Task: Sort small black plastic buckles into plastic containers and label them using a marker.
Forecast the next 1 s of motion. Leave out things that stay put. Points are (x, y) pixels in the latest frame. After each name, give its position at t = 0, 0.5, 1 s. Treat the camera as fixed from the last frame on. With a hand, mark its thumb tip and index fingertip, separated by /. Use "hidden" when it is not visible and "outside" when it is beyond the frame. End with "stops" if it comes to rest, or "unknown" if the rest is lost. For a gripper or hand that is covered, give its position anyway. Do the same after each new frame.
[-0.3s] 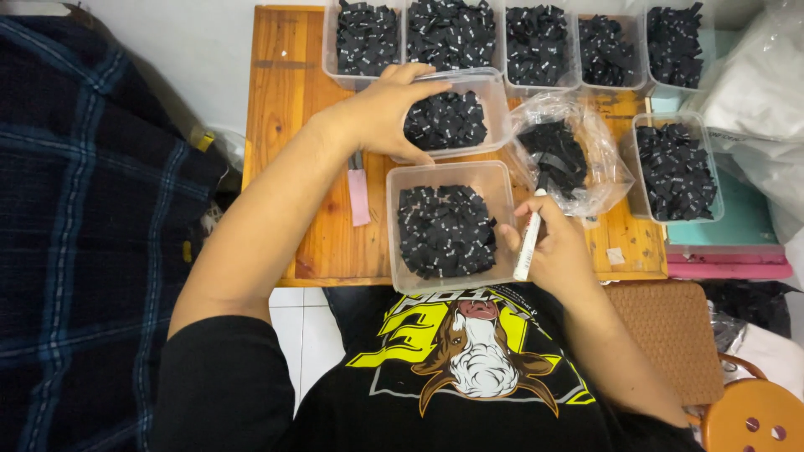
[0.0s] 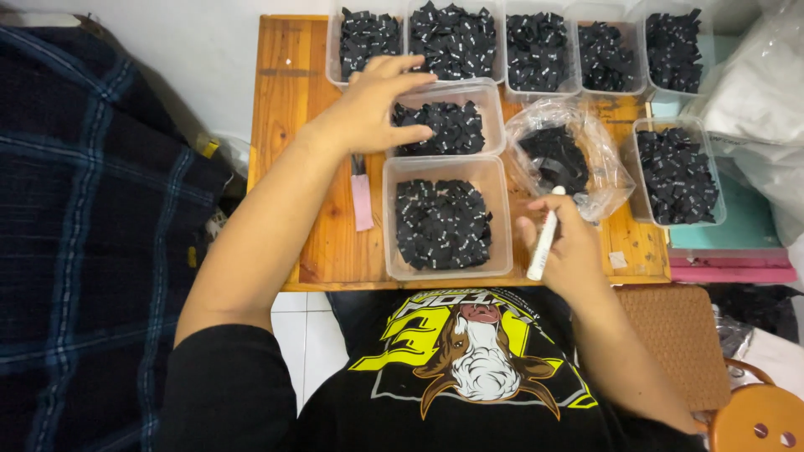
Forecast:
white marker with black cap: (545, 235) (541, 227) (519, 219)
left hand: (427, 135)/(436, 77) (363, 128)/(363, 93) (352, 126)/(352, 102)
right hand: (521, 225)/(530, 214) (553, 243)/(525, 217) (534, 230)/(505, 197)

